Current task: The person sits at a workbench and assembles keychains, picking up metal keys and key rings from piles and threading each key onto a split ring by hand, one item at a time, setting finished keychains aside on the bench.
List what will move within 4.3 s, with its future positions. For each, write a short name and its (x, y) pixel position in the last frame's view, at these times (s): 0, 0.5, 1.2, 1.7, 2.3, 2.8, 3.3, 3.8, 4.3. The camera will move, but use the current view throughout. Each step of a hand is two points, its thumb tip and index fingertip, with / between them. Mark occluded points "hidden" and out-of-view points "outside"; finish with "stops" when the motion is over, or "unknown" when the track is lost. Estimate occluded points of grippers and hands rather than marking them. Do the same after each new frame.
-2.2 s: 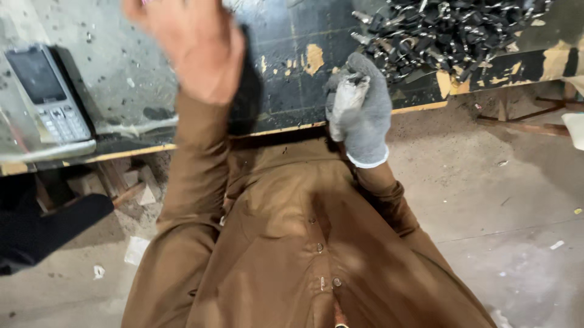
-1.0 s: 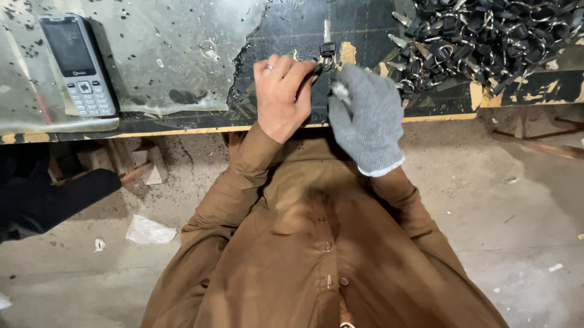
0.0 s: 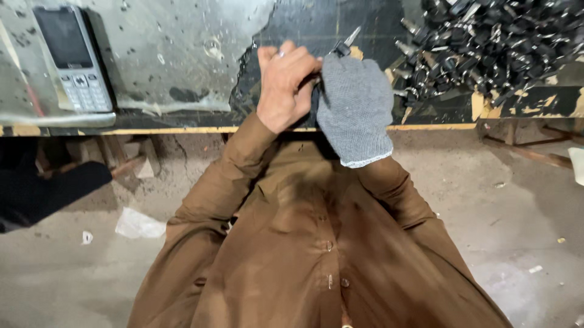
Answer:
tape-wrapped hand tool: (334, 84) (329, 83) hidden hidden hidden (388, 92) (375, 97) (359, 95) hidden
black-headed keys on a ring: (339, 50) (326, 45) (331, 46) (328, 45) (310, 54) hidden hidden hidden hidden
black-headed keys on a ring: hidden hidden hidden hidden hidden hidden hidden (336, 93) (338, 55)
left hand: (317, 74)/(319, 71) (308, 69)/(301, 32) (310, 81)/(298, 45) (310, 82)/(307, 51) (298, 90)/(298, 67) (294, 31)/outside (370, 41)/(374, 30) (313, 107)/(333, 87) (317, 76)/(327, 66)
right hand: (324, 79)/(330, 69) (329, 90)/(333, 65) (325, 83)/(330, 60) (325, 82)/(326, 61) (310, 91)/(310, 70) (371, 107)/(402, 53) (344, 107)/(378, 71) (350, 93)/(353, 70) (346, 71)/(353, 52)

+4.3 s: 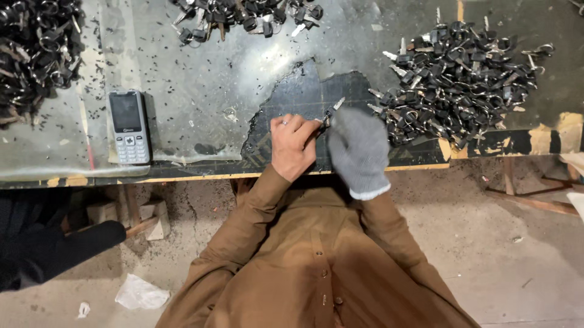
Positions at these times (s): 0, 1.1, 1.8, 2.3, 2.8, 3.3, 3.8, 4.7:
tape-wrapped hand tool: hidden (334, 136) hidden hidden (351, 160) (332, 145) (329, 145) (324, 145)
black-headed keys on a ring: (328, 118) (329, 114) (326, 112) (315, 120) (319, 118) (323, 115) (317, 119) (311, 114)
left hand: (312, 134)/(319, 126) (314, 132)/(316, 125) (310, 139)/(304, 114) (302, 145)/(298, 126) (323, 176)/(317, 166) (311, 132)/(318, 117) (301, 143)/(311, 134) (301, 131)/(292, 105)
right hand: (334, 127)/(336, 113) (327, 138)/(330, 126) (319, 137)/(319, 120) (313, 149)/(311, 132) (327, 167)/(339, 139) (330, 142)/(338, 122) (320, 149)/(316, 131) (321, 150)/(323, 130)

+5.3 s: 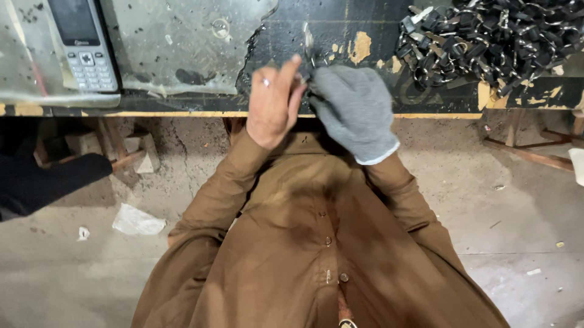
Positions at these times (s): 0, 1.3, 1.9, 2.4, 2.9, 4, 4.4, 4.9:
tape-wrapped hand tool: hidden (360, 112) (346, 72) (348, 72) hidden (393, 87) (392, 91) (404, 62)
black-headed keys on a ring: hidden (337, 114) (328, 52) (329, 45) (332, 33) (330, 35) (315, 52) (345, 60)
left hand: (300, 82)/(296, 56) (325, 120)/(335, 100) (316, 70)/(322, 59) (321, 63)/(325, 54) (317, 58)/(325, 47) (332, 62)/(340, 41) (306, 56)/(306, 47) (344, 62)/(336, 61)
right hand: (318, 102)/(317, 78) (343, 105)/(355, 88) (340, 80)/(350, 56) (340, 73)/(347, 49) (331, 67)/(334, 48) (364, 87)/(405, 56) (364, 90)/(396, 66) (371, 45)/(390, 34)

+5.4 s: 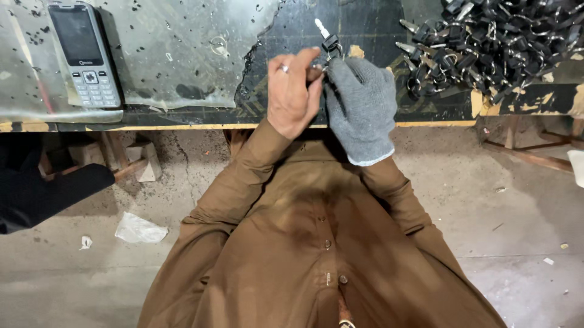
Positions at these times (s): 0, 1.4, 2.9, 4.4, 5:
tape-wrapped hand tool: hidden (390, 113) hidden (346, 83) (369, 90)
black-headed keys on a ring: hidden hidden (329, 64) (330, 37) (313, 58)
left hand: (316, 75)/(316, 49) outside (312, 79)/(325, 66) (313, 62)/(304, 25) (304, 78)/(300, 54)
right hand: (331, 87)/(334, 62) (400, 104)/(406, 66) (332, 87)/(334, 65) (338, 86)/(344, 58) (319, 98)/(321, 75)

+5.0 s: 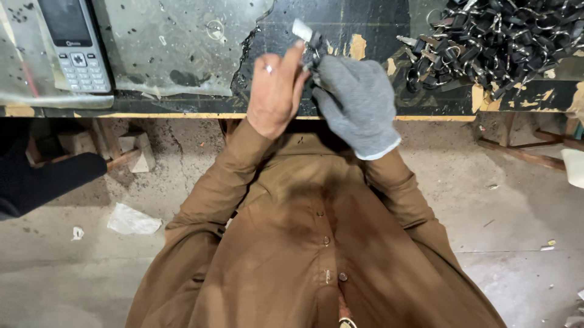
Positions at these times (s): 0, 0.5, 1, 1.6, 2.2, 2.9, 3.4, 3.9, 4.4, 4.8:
tape-wrapped hand tool: (369, 82) (386, 88) (378, 89) (346, 78) (351, 71) (347, 62) hidden hidden hidden (362, 92)
black-headed keys on a ring: hidden hidden outside (340, 51) (337, 47) (337, 24) (340, 34) (315, 47) (309, 44) (335, 85)
left hand: (304, 69)/(300, 43) (304, 21)/outside (355, 15)/outside (324, 59)/(329, 45) (321, 61)/(324, 51) (316, 41)/(319, 4) (317, 68)/(318, 30) (306, 64)/(311, 39) (309, 75)/(314, 46) (339, 94)/(330, 75)
right hand: (318, 89)/(321, 65) (369, 95)/(399, 50) (347, 101)/(382, 66) (344, 82)/(358, 64) (339, 73)/(349, 51) (344, 71)/(351, 45) (330, 66)/(329, 40) (323, 83)/(324, 59) (326, 70)/(326, 47) (338, 93)/(359, 55)

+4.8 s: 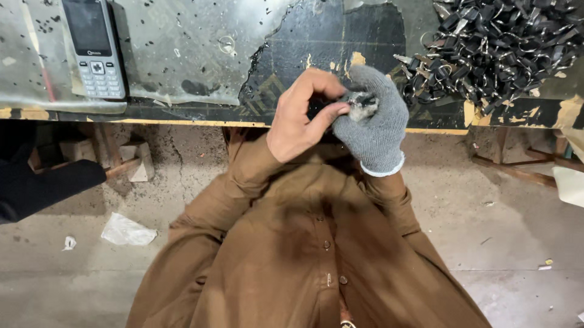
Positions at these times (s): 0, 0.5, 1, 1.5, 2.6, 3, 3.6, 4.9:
tape-wrapped hand tool: (361, 106) (383, 70) (384, 97) (385, 121) (346, 96) hidden hidden (363, 98)
black-headed keys on a ring: (336, 98) (341, 55) (329, 60) hidden hidden hidden hidden hidden
black-headed keys on a ring: hidden hidden hidden hidden (341, 63) (333, 73) (349, 51) hidden
black-headed keys on a ring: hidden hidden hidden hidden (298, 23) (298, 23) (298, 23) (320, 62)
left hand: (340, 107)/(331, 88) (323, 77)/(336, 64) (309, 84)/(318, 76) (345, 52)/(372, 24) (322, 81)/(326, 72) (319, 83)/(328, 74) (321, 74)/(328, 65) (307, 55)/(313, 47)
right hand: (338, 106)/(359, 71) (356, 72)/(392, 36) (325, 87)/(328, 69) (374, 123)/(408, 94) (341, 100)/(354, 73) (337, 91)/(342, 69) (334, 83)/(339, 62) (373, 93)/(380, 74)

